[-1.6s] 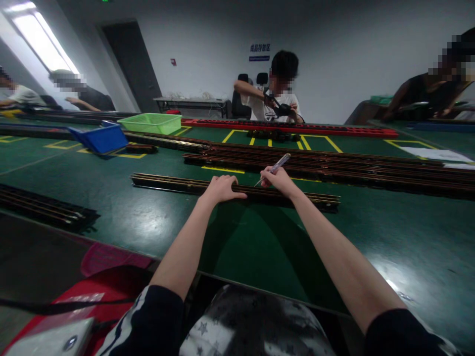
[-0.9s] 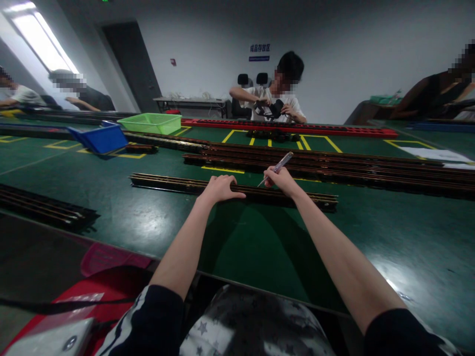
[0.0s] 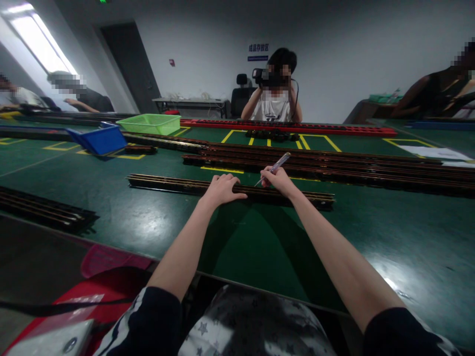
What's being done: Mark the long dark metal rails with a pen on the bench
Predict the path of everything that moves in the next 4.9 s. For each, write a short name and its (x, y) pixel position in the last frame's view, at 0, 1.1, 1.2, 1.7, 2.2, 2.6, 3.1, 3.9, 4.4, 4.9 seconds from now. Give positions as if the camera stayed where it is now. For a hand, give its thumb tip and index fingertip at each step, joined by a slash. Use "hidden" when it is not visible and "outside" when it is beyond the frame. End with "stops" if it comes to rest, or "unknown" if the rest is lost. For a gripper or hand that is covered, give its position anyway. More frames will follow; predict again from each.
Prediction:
bundle of long dark metal rails: (232, 191) (230, 190) (228, 190) (226, 189) (225, 189) (223, 189) (220, 189) (219, 189) (219, 189) (214, 189)

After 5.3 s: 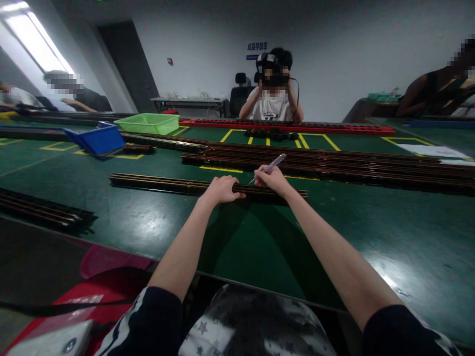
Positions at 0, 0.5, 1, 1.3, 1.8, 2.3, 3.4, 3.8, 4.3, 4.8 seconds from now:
bundle of long dark metal rails: (210, 188) (207, 187) (205, 187) (204, 187) (203, 188) (203, 187) (197, 186) stops
left hand: (246, 195)/(238, 186) (243, 194)/(235, 186) (240, 193)/(233, 185) (241, 194)/(234, 184) (254, 196)/(245, 187) (256, 194)/(244, 188) (249, 194)/(240, 186) stops

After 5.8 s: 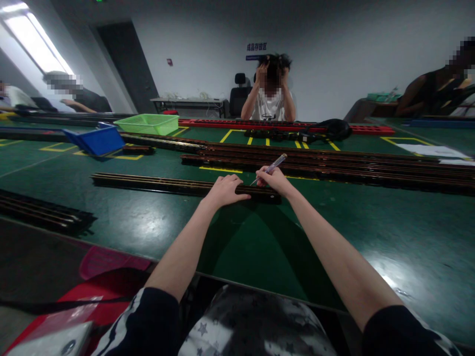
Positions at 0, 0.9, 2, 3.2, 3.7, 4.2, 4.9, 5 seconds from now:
silver-purple marking pen: (272, 167) (271, 167) (275, 166) (273, 167) (276, 166) (280, 166) stops
right hand: (255, 173)/(257, 178) (256, 172)/(258, 178) (260, 172)/(263, 177) (257, 173)/(259, 177) (261, 170)/(262, 176) (266, 169)/(269, 176) (270, 170)/(272, 175) (270, 169)/(272, 175)

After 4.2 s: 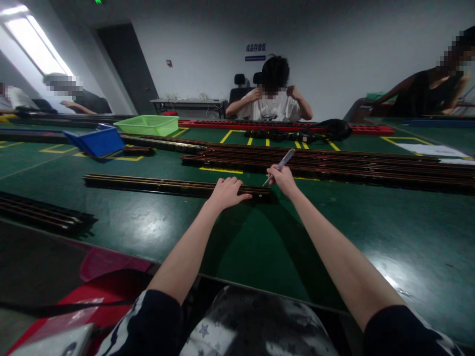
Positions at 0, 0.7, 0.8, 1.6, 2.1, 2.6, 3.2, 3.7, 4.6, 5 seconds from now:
silver-purple marking pen: (281, 166) (284, 166) (284, 166) (259, 175) (259, 187) (280, 183) (266, 184) (282, 183) (289, 183) (290, 179)
bundle of long dark metal rails: (181, 187) (180, 187) (180, 187) (181, 186) (199, 187) (227, 188) (255, 190) (277, 190) (309, 182) (313, 182)
left hand: (252, 195)/(242, 187) (253, 195)/(243, 186) (250, 195)/(242, 184) (237, 192)/(228, 183) (247, 193)/(246, 182) (234, 189)/(227, 181) (245, 191)/(244, 180) (232, 186)/(228, 179) (240, 180)/(239, 168) (242, 182)/(239, 168)
right hand: (267, 170)/(270, 176) (271, 170)/(273, 176) (271, 170)/(273, 175) (254, 171)/(254, 177) (262, 183)/(261, 182) (283, 179)/(282, 181) (269, 178)/(269, 182) (286, 177)/(286, 181) (283, 180)/(291, 177) (282, 173)/(294, 172)

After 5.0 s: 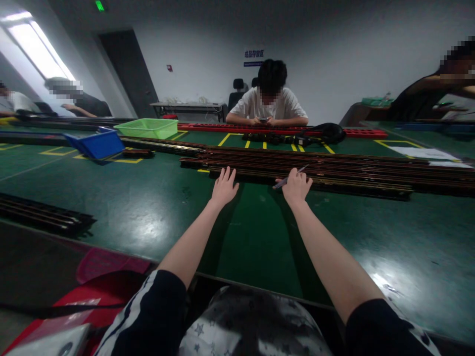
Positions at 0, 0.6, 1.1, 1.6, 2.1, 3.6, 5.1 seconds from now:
silver-purple marking pen: (285, 181) (282, 180) (281, 181) (282, 182) (280, 182) (341, 191) (296, 191)
bundle of long dark metal rails: (30, 212) (30, 212) (21, 208) (140, 199) (164, 195) (284, 192) (303, 194)
left hand: (239, 184)/(236, 170) (116, 191)/(112, 192) (125, 198)/(120, 198) (242, 189)/(237, 184) (201, 184)/(201, 187) (226, 178)/(225, 185) (228, 179)/(233, 184)
right hand: (278, 175)/(290, 174) (276, 178)/(283, 173) (275, 178)/(282, 174) (280, 177)/(283, 175) (278, 176)/(279, 177) (339, 187)/(339, 189) (293, 185)/(295, 187)

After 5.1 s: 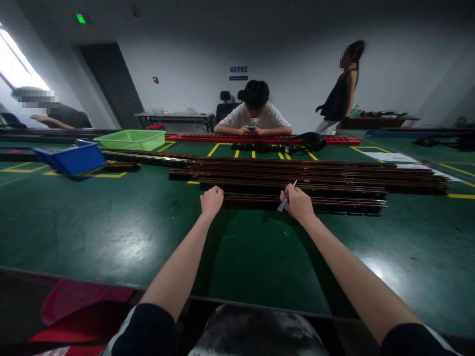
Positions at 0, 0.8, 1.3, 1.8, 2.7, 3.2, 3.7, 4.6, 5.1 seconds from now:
silver-purple marking pen: (286, 199) (280, 193) (254, 187) (254, 191) (256, 190) (256, 189) (255, 189) (258, 188) (269, 192)
right hand: (282, 193)/(285, 195) (273, 186)/(272, 186) (241, 181)/(235, 194) (232, 192)/(233, 198) (236, 190)/(236, 198) (235, 191)/(236, 197) (234, 190)/(236, 196) (239, 188)/(240, 196) (248, 192)/(248, 196)

